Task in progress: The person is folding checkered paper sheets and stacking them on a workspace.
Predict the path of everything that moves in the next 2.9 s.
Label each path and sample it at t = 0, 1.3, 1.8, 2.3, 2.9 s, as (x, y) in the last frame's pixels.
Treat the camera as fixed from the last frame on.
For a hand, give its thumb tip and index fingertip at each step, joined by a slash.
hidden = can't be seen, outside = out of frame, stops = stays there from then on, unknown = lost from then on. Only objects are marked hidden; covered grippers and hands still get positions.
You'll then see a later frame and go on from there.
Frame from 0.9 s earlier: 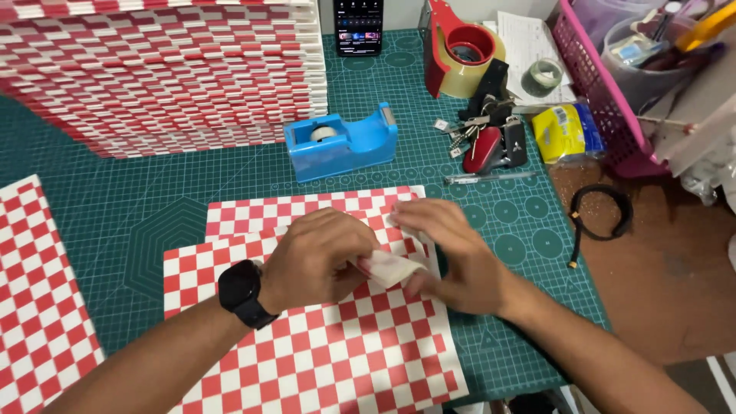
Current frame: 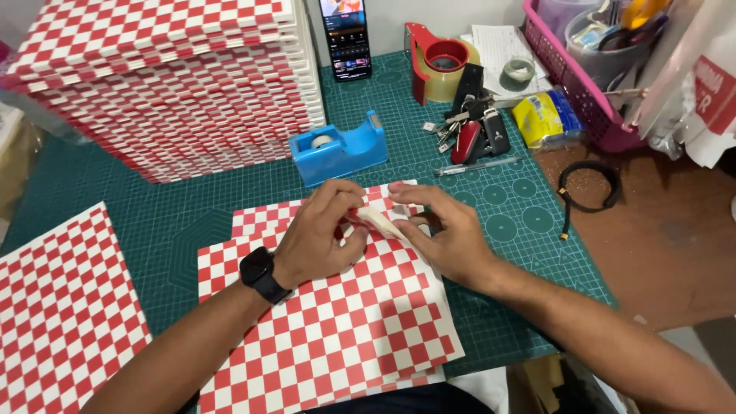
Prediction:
red-and-white checkered paper sheets: (325, 315) (314, 307) (313, 308) (307, 318) (153, 243)
left hand: (362, 226)/(363, 206) (354, 229)/(359, 225) (359, 229)/(361, 219) (351, 248)/(365, 218) outside
right hand: (398, 226)/(396, 197) (391, 219)/(390, 203) (393, 219)/(397, 214) (416, 268)/(390, 230) (234, 176)/(251, 182)

